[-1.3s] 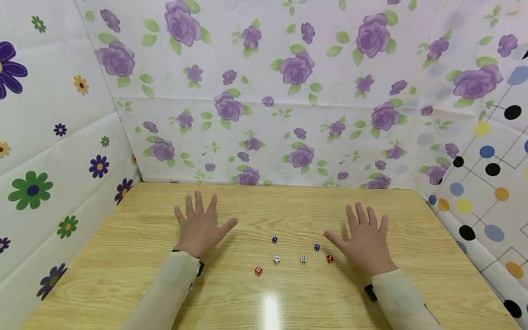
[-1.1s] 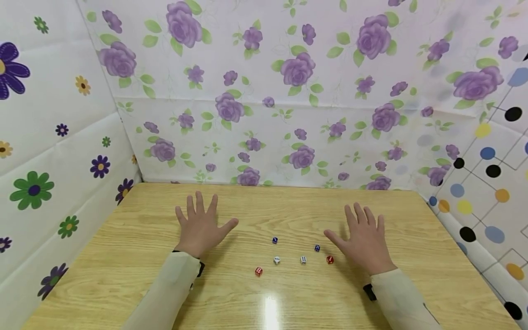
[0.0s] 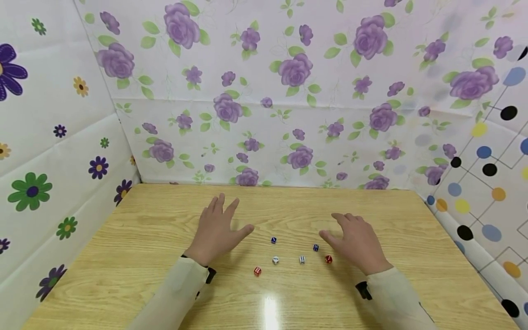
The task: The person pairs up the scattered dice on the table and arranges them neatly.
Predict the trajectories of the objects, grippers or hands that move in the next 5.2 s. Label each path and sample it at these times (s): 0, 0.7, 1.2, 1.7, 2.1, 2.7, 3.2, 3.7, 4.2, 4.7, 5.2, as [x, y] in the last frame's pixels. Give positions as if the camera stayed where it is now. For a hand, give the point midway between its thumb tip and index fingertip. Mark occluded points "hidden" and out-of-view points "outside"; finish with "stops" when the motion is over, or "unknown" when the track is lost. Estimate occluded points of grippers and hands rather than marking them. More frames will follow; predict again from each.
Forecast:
white die: [276, 260] [276, 260] [276, 260] [276, 260] [276, 260] [279, 262] [278, 264] [280, 271] [284, 282] [284, 283] [285, 287]
white die: [302, 259] [302, 259] [302, 259] [302, 259] [302, 259] [302, 259] [302, 263] [302, 271] [302, 283] [303, 285] [302, 288]
left hand: [242, 211] [258, 224] [265, 234] [272, 250] [275, 259] [277, 261] [275, 263] [277, 271] [279, 281] [276, 281] [280, 285]
right hand: [323, 222] [315, 231] [309, 236] [303, 247] [301, 255] [299, 256] [300, 260] [300, 270] [302, 280] [305, 277] [303, 284]

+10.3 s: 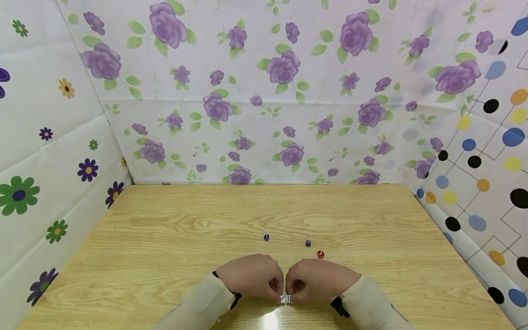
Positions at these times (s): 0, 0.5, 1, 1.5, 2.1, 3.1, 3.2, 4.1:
left hand: [276, 297] [276, 297] [276, 297] [274, 288] [249, 258] [247, 266] stops
right hand: [288, 295] [288, 295] [289, 295] [292, 284] [313, 245] [315, 252] stops

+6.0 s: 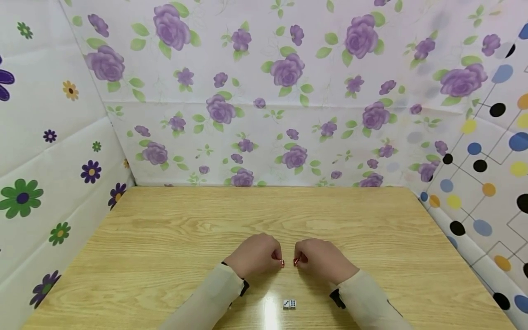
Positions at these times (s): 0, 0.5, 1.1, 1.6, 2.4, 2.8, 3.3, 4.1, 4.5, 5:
left hand: [278, 264] [280, 265] [275, 261] [281, 266] [280, 264] [282, 266] [284, 265] [284, 266] [279, 261] [268, 237]
right hand: [295, 260] [291, 263] [292, 263] [291, 264] [290, 265] [291, 265] [291, 265] [291, 266] [295, 260] [316, 245]

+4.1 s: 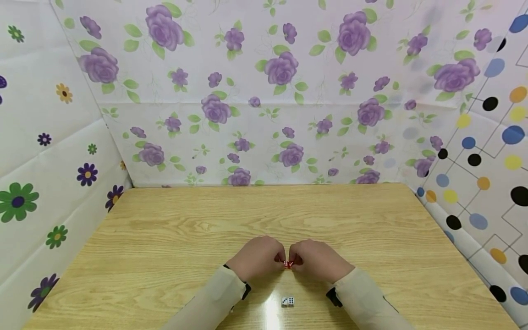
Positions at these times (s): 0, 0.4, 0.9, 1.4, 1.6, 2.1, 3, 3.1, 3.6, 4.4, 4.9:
left hand: [282, 264] [276, 259] [266, 236] [269, 238] [269, 238] [260, 239] [261, 238] [262, 238] [266, 239] [274, 233] [283, 229]
right hand: [288, 263] [292, 258] [313, 242] [306, 242] [304, 241] [306, 240] [304, 246] [304, 246] [303, 246] [301, 239] [297, 234]

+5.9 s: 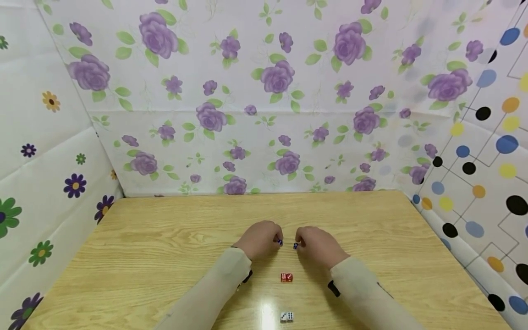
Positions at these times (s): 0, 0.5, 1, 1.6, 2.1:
blue die: [295, 246] [295, 245] [294, 243] [289, 238] [288, 238]
right hand: [295, 244] [295, 243] [292, 241] [290, 237] [284, 237]

